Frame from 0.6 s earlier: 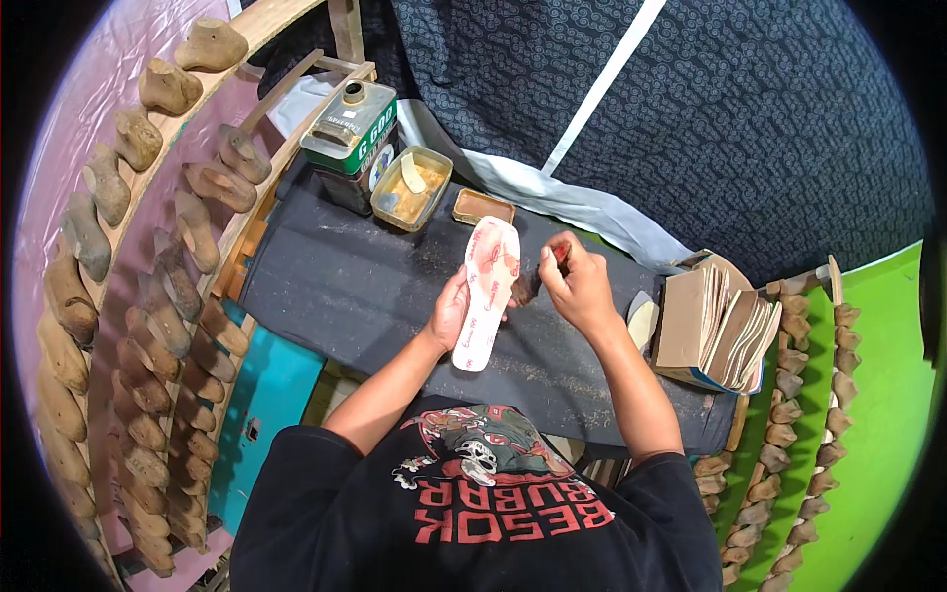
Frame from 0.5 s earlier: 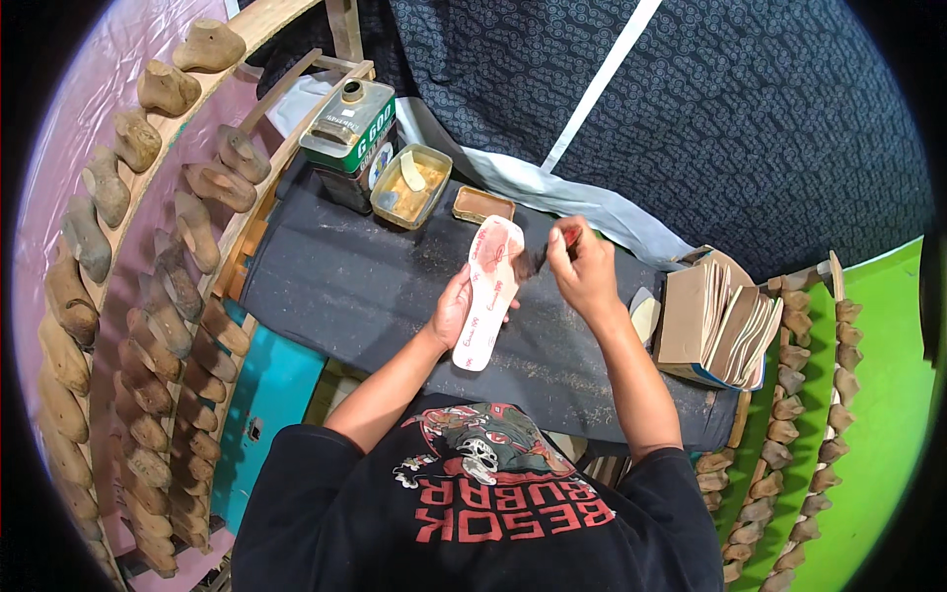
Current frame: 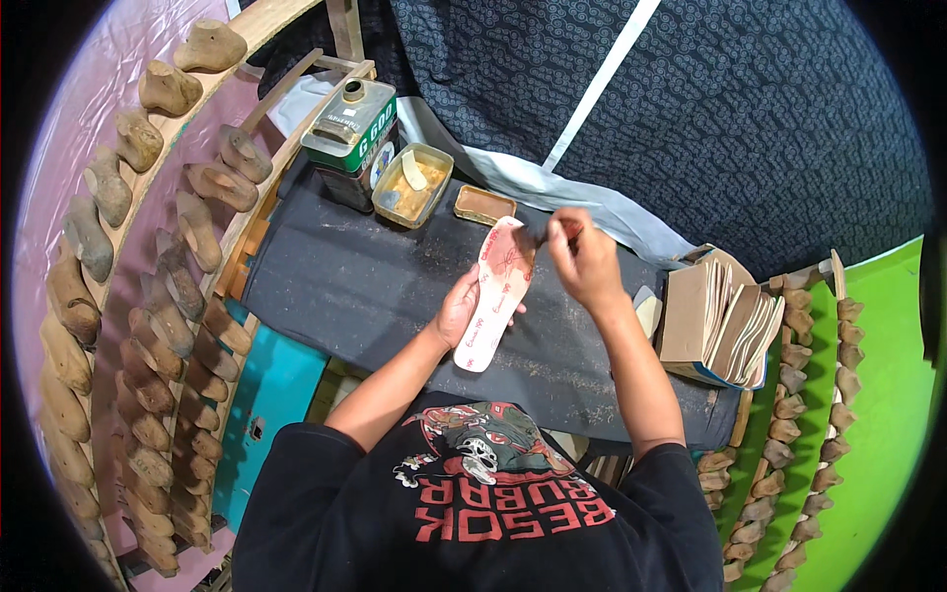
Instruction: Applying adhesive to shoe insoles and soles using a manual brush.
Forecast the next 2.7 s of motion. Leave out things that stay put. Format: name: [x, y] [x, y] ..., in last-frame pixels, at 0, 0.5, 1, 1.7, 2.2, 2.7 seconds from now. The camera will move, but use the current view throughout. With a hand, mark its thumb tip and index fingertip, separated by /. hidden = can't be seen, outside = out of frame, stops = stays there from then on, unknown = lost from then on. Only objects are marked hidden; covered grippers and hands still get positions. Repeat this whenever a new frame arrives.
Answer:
red-handled glue brush: [545, 235] [550, 227] [547, 219] [554, 213] [555, 213] [528, 238]
right hand: [549, 231]/[556, 222] [557, 220]/[561, 214] [556, 209]/[562, 204] [567, 200]/[573, 197] [563, 205]/[568, 201] [529, 233]/[535, 227]

